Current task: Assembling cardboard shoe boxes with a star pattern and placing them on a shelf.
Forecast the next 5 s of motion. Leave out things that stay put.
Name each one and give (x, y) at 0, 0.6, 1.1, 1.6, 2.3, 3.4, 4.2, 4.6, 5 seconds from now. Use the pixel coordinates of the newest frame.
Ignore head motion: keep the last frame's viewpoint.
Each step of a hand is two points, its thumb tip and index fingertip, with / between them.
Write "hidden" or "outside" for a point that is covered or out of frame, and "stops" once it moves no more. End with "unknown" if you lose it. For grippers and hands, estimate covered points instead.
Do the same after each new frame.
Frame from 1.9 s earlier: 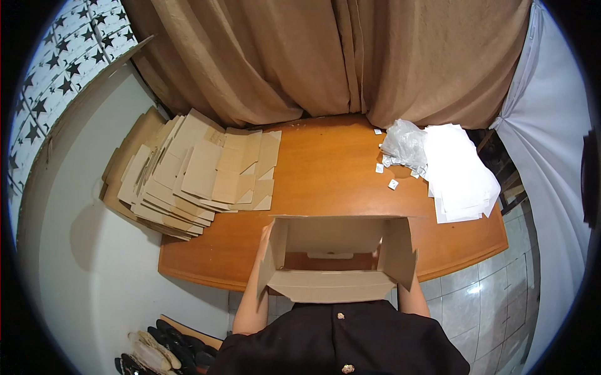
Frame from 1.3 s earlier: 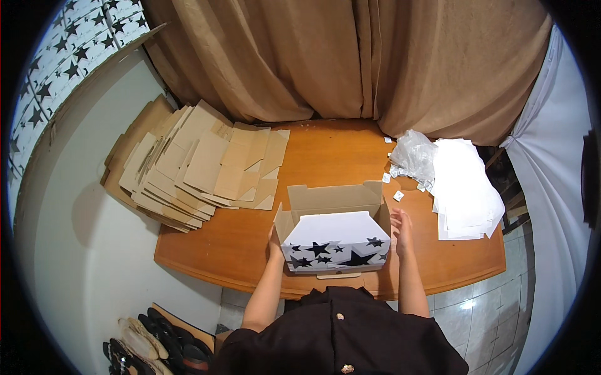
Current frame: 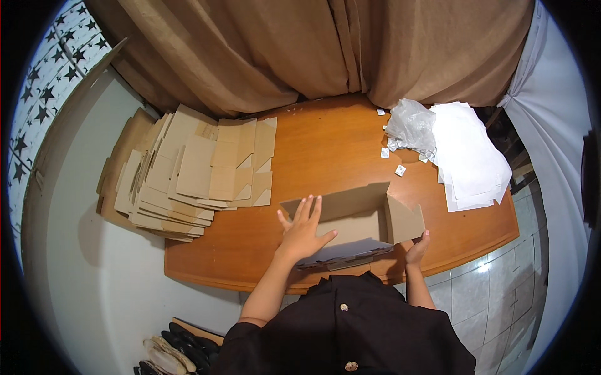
star-patterned cardboard shoe box: (347, 230) (341, 234) (338, 231) (338, 232) (344, 232) (307, 202) (335, 202) (334, 222) (332, 225)
left hand: (336, 234)/(316, 196) (336, 259)/(323, 240) (298, 238)/(296, 216) (294, 237)/(278, 218) (314, 240)/(290, 218) (292, 224)/(279, 191) (304, 218)/(300, 197) (307, 185)/(305, 177) (294, 200)/(289, 182)
right hand: (427, 231)/(411, 223) (421, 219)/(405, 212) (382, 233)/(388, 208) (381, 234)/(386, 196) (381, 265)/(375, 251) (352, 218)/(355, 193) (391, 197)/(386, 193) (399, 214)/(412, 193) (371, 228)/(365, 219)

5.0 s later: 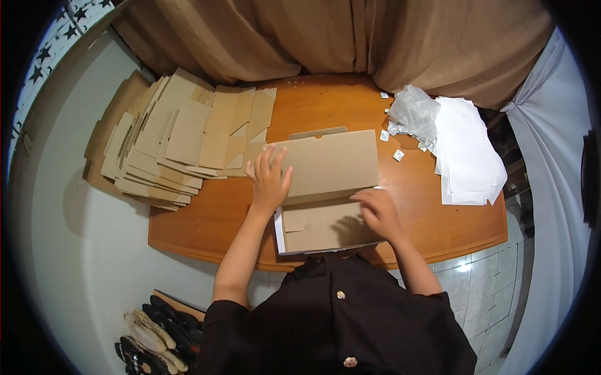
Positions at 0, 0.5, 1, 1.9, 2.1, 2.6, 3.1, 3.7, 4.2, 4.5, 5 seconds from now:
star-patterned cardboard shoe box: (327, 202) (337, 199) (332, 199) (336, 188) (333, 189) (336, 188) (338, 184) (341, 177) (348, 178) stops
white paper sheet: (467, 150) (467, 150) (467, 150) (467, 150) (467, 150) (467, 150) (467, 150) (467, 150) (466, 154) (458, 186) (404, 185)
left hand: (289, 172)/(285, 152) (293, 244)/(283, 222) (322, 229)/(320, 210) (314, 228)/(320, 211) (297, 246)/(300, 231) (294, 222)/(295, 207) (294, 205)/(289, 183) (311, 195)/(296, 180) (373, 192)/(363, 174) (430, 205)/(436, 184) (382, 199)/(401, 199)
right hand: (366, 209)/(361, 199) (312, 245)/(295, 233) (329, 224)/(325, 220) (377, 231)/(384, 220) (378, 230)/(379, 231) (396, 219)/(400, 210) (390, 218)/(396, 212) (444, 196)/(447, 187) (449, 200)/(449, 200) (454, 206)/(454, 204) (445, 202)/(441, 195)

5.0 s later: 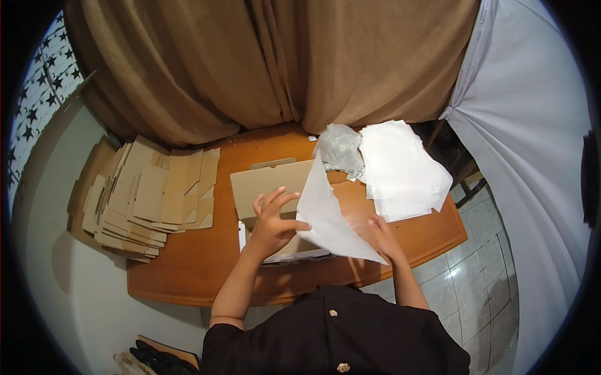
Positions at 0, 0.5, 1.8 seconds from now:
white paper sheet: (329, 216) (292, 230) (292, 243)
left hand: (295, 231)/(308, 229) (249, 265)/(259, 260) (306, 249)/(312, 240)
right hand: (370, 222)/(369, 217) (322, 227)/(326, 211) (342, 205)/(341, 199)

